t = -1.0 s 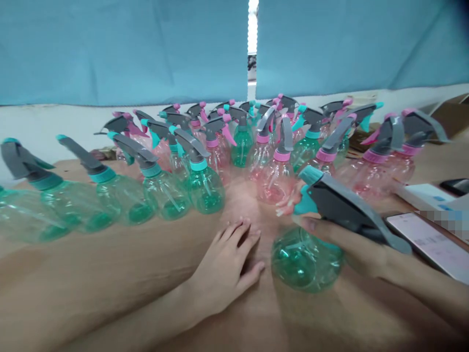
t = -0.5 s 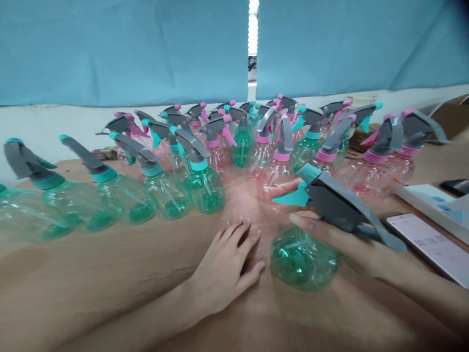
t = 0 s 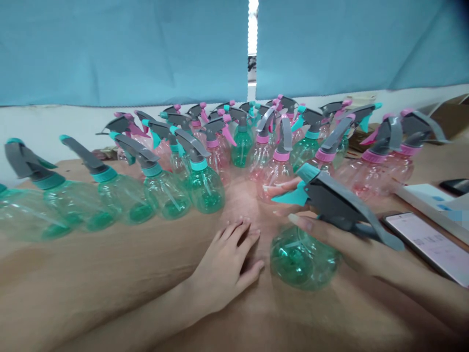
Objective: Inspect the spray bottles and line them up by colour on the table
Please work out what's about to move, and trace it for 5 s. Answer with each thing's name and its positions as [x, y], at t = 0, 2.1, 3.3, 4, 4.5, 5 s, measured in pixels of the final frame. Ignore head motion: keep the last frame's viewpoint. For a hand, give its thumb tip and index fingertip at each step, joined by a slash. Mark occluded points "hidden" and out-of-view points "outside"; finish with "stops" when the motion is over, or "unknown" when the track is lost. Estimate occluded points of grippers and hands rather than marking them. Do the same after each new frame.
green spray bottle: hidden hidden [311, 236] [313, 236] [314, 235] [321, 238]

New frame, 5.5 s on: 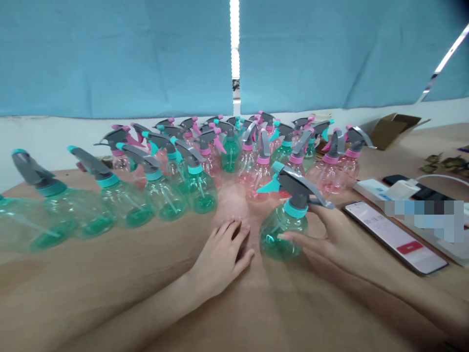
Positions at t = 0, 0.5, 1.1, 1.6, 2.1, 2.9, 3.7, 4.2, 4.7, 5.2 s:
green spray bottle: [289, 217] [238, 190] [230, 179] stops
pink spray bottle: [262, 169] [262, 169] [262, 169] [262, 169] [262, 169] [270, 180] [297, 227] [291, 207] hidden hidden
left hand: [251, 251]/[249, 230] [235, 269]/[237, 245] [236, 270]/[237, 244] [235, 270]/[237, 244] [232, 267]/[236, 244] [251, 238]/[254, 221] [309, 278]/[289, 215] [269, 260]/[260, 221] [266, 259]/[260, 228] [268, 261]/[261, 227]
right hand: [282, 235]/[286, 210] [232, 200]/[243, 180] [223, 184]/[236, 164] [231, 190]/[240, 165] [265, 180]/[278, 166] [267, 188]/[277, 183] unknown

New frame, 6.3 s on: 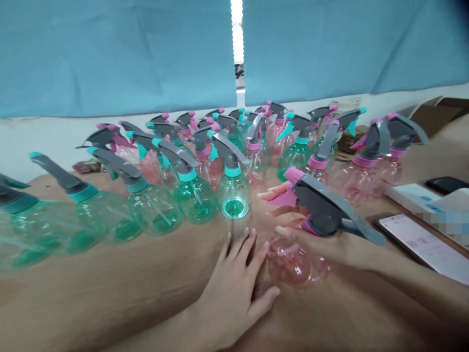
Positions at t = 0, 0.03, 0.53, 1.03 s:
right hand: [277, 229]/[271, 193] [277, 229]/[272, 196] [288, 225]/[279, 219] [297, 226]/[293, 220]

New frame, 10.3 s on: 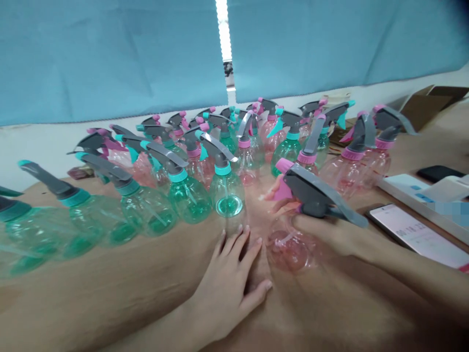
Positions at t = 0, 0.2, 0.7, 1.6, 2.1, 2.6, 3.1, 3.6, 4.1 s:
pink spray bottle: [299, 225] [299, 223] [296, 225] [265, 178] [263, 175] stops
pink spray bottle: [306, 163] [306, 163] [306, 163] [306, 163] [306, 163] [306, 163] [306, 163] [312, 165] [325, 201]
left hand: [270, 284]/[263, 242] [270, 282]/[264, 241] [270, 280]/[264, 241] [256, 272]/[252, 248] [256, 273]/[253, 248] [255, 272]/[253, 248] [254, 266]/[255, 244] [255, 265]/[255, 243] [268, 276]/[267, 241]
right hand: [290, 213]/[287, 207] [286, 210]/[287, 207] [274, 221]/[283, 206] [259, 188]/[269, 165] [256, 184]/[266, 163] [267, 190]/[279, 159] [293, 170]/[310, 153] [295, 170]/[309, 164] [328, 212]/[319, 202]

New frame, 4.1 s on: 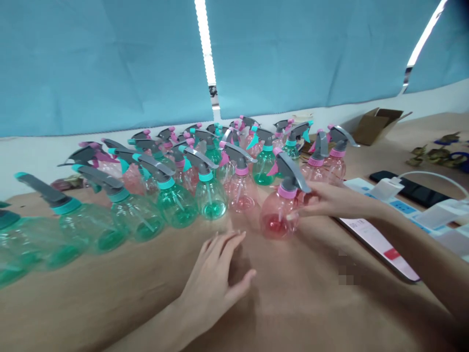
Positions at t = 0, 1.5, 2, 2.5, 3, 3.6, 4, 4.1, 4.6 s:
pink spray bottle: [284, 200] hidden [302, 213] [290, 206] [277, 198] [273, 190] [269, 187] stops
left hand: [246, 270]/[245, 239] [269, 218]/[272, 207] [262, 214]/[262, 203] [246, 224]/[252, 219] [209, 162]/[208, 154] [241, 152]/[247, 143] [236, 154]/[244, 156] stops

